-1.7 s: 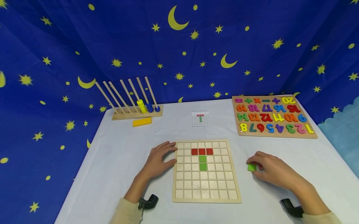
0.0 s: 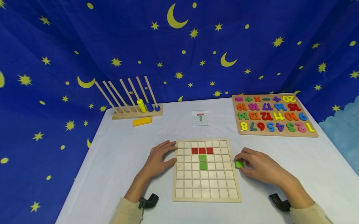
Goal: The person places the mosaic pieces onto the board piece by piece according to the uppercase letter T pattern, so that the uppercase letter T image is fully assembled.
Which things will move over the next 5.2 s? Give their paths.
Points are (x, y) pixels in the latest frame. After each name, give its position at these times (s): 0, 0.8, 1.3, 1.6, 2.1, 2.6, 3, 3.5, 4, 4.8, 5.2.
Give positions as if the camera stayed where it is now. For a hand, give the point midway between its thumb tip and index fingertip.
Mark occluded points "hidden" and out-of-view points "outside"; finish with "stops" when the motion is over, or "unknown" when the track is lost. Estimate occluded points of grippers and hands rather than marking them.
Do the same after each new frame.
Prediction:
green square mosaic tile: (240, 164) (233, 165) (229, 162) (227, 162) (225, 163) (223, 164) (221, 164) (218, 166) (215, 168) (212, 169) (209, 170)
right hand: (236, 166) (229, 167) (226, 165) (224, 165) (221, 165) (220, 166) (218, 166) (215, 169) (212, 170) (208, 171) (206, 171)

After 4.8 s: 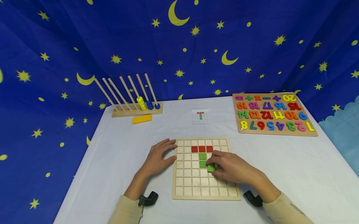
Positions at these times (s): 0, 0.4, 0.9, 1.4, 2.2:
green square mosaic tile: (211, 168) (209, 169) (207, 169) (204, 169) (204, 172)
right hand: (208, 170) (206, 170) (203, 170) (201, 171) (201, 174)

